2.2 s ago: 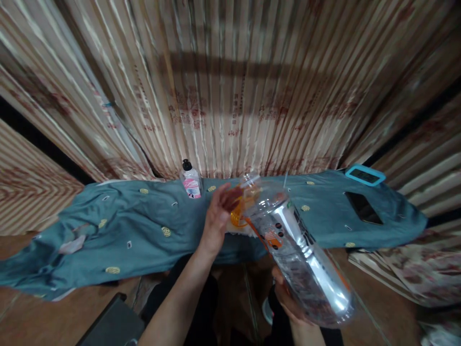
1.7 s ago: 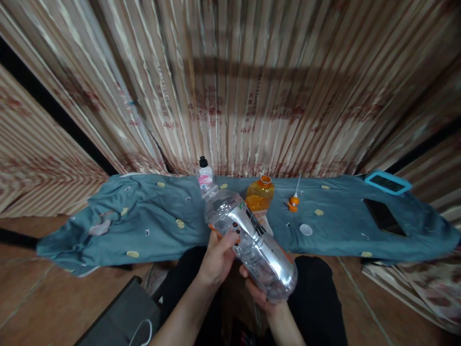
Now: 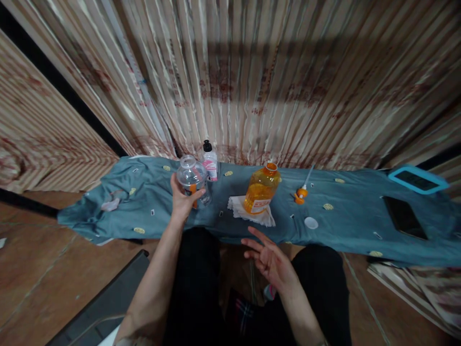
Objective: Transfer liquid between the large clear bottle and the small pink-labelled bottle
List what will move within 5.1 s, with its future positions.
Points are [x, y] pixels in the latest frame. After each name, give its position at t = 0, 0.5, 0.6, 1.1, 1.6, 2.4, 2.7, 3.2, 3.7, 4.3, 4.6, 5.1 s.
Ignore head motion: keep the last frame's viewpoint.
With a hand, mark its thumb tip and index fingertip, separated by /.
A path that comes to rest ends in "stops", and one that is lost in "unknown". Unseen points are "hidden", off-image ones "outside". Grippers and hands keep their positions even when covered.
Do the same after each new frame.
orange pump dispenser with tube: [303, 192] [303, 192] [303, 192] [301, 193] [306, 184] outside [383, 105] [280, 151] [274, 161] stops
left hand: [206, 190]/[178, 172] [261, 204]/[224, 168] [273, 201]/[238, 162] [271, 206]/[244, 170] [270, 201]/[256, 176] [269, 200]/[256, 176] [270, 201]/[254, 173] [272, 193]/[261, 168] [268, 197]/[256, 173] [271, 196]/[254, 173] [270, 195]/[258, 176] [271, 196]/[257, 176]
right hand: [264, 241]/[248, 230] [315, 220]/[311, 207] [313, 206]/[315, 195] [292, 196]/[297, 184] [296, 188]/[297, 180] outside [373, 113]/[389, 86] [272, 153]/[272, 148] [267, 159]/[263, 155] [266, 171]/[261, 161] [263, 172]/[262, 163] [268, 172]/[262, 166]

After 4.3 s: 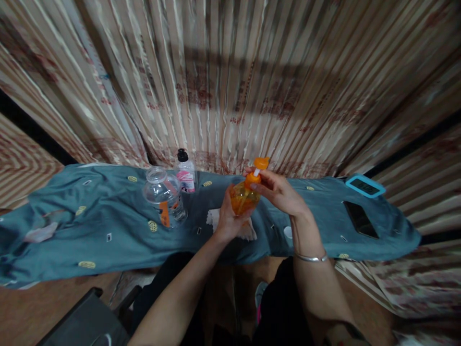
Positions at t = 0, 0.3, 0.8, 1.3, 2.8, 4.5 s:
right hand: [249, 185]/[242, 174] [245, 186]/[244, 176] [250, 187]/[244, 179] [251, 186]/[244, 176] [246, 192]/[247, 189] [249, 194]/[249, 175]

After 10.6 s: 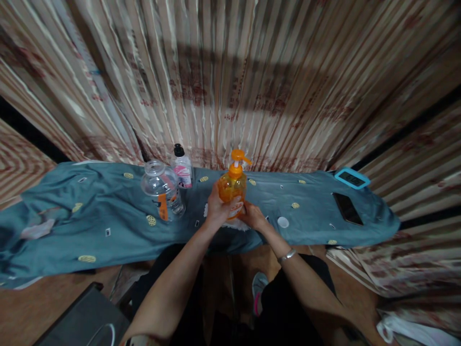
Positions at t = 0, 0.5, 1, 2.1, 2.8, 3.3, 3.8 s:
orange pump dispenser with tube: [236, 164] [232, 163] [238, 168] [245, 161] [241, 165] [243, 170] [243, 171]
white tissue: [232, 221] [243, 205] [252, 184] [242, 176] [241, 183] [249, 176] [250, 186]
left hand: [239, 196]/[226, 183] [235, 194]/[221, 180] [238, 199]/[223, 178] [226, 183]/[228, 179] [236, 200]/[221, 173] [241, 202]/[218, 173] [242, 202]/[226, 181]
right hand: [233, 213]/[236, 207] [247, 194]/[249, 194] [261, 167]/[252, 165] [230, 194]/[228, 171] [234, 198]/[246, 174] [256, 161]/[235, 165] [243, 168]/[232, 174]

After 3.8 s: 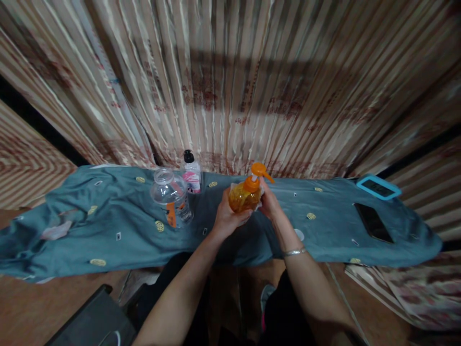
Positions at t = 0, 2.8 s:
right hand: [254, 174]/[242, 180] [251, 214]/[259, 187]

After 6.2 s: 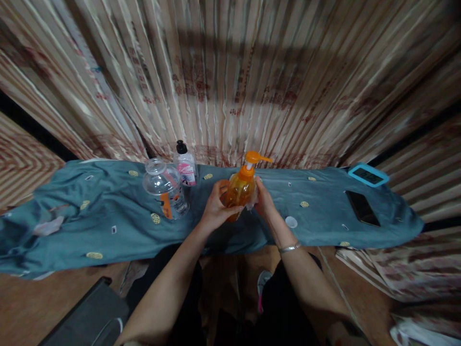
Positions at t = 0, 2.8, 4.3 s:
orange soap bottle: [239, 193] [232, 194] [227, 192]
orange pump dispenser with tube: [249, 166] [235, 161] [211, 148]
left hand: [245, 208]/[230, 183] [244, 197]/[224, 175] [235, 193]/[215, 176]

